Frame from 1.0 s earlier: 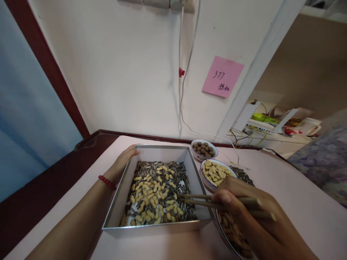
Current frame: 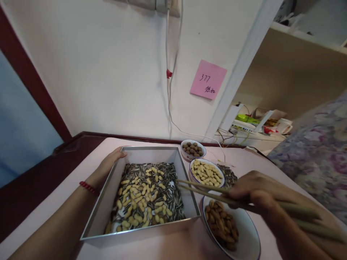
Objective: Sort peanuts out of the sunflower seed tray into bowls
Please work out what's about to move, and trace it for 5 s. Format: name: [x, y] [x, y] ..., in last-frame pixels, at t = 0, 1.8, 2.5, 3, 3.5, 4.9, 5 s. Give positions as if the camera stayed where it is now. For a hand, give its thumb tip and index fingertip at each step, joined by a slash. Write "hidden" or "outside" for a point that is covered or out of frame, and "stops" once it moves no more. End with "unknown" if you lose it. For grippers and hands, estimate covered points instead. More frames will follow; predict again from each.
pair of wooden chopsticks: [247, 203] [232, 200] [196, 195] hidden hidden hidden [245, 199]
right hand: [240, 194]/[227, 208] [232, 193]/[222, 205] [194, 186]/[198, 207] unknown

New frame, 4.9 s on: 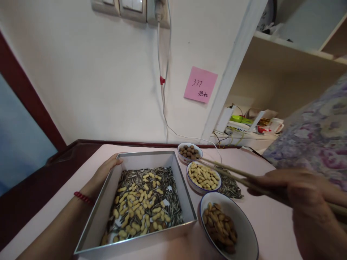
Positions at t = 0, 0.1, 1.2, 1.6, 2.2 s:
pair of wooden chopsticks: hidden [236, 201] [214, 201] [209, 205] [202, 210]

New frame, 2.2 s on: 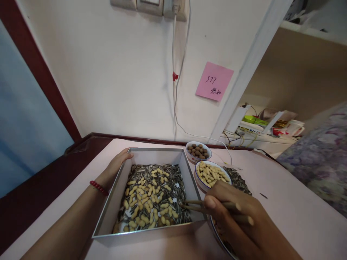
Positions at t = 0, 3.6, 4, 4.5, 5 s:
pair of wooden chopsticks: [217, 209] [346, 216] [224, 202] [205, 196] [216, 198]
right hand: [207, 197]/[219, 223] outside [223, 191]/[224, 213] [201, 186]/[210, 208] [213, 183]/[219, 207]

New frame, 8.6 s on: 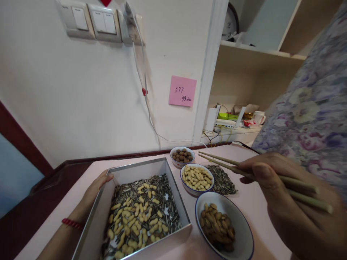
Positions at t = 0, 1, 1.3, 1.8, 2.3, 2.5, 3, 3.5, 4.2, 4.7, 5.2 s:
pair of wooden chopsticks: [258, 173] [178, 203] [181, 201] [255, 184] [252, 165] [258, 172] [185, 204] [179, 206] hidden hidden [185, 211]
right hand: [251, 165]/[237, 170] [171, 195]/[176, 213] [174, 192]/[182, 209] [247, 179]/[233, 187] [245, 156]/[241, 165] [253, 163]/[238, 167] [176, 195]/[185, 215] [170, 197]/[176, 215] unknown

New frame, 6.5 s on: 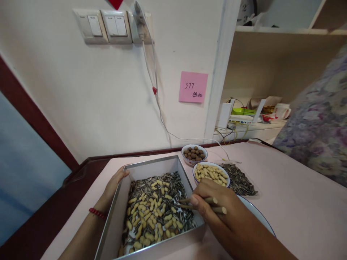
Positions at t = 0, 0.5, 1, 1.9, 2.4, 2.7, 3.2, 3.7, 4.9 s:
pair of wooden chopsticks: [200, 205] [198, 206] [213, 206] [213, 196] [190, 199] [193, 199] [214, 188] [290, 168] [192, 199]
right hand: [191, 193]/[201, 213] [189, 194]/[198, 213] [205, 197]/[217, 223] [207, 190]/[206, 206] [184, 193]/[187, 209] [186, 192]/[193, 209] [217, 176]/[210, 192] [283, 156]/[274, 169] [185, 193]/[189, 209]

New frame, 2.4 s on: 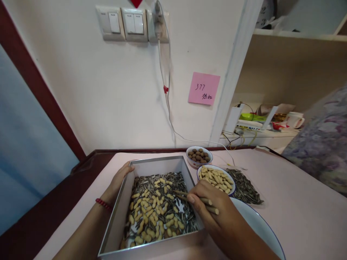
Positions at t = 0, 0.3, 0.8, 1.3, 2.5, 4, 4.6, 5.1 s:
pair of wooden chopsticks: [196, 199] [199, 200] [224, 190] [309, 178] [198, 199] [190, 210] [194, 208] [291, 205]
left hand: [138, 165]/[139, 162] [138, 165]/[139, 162] [137, 165]/[139, 160] [138, 165]/[138, 160] [137, 166]/[139, 162] [135, 169]/[137, 167] [135, 169]/[136, 169] [136, 166]/[137, 164]
right hand: [190, 193]/[192, 209] [193, 192]/[198, 210] [229, 179]/[219, 194] [303, 166]/[289, 178] [192, 193]/[194, 209] [187, 206]/[190, 220] [190, 202]/[196, 217] [267, 195]/[250, 200]

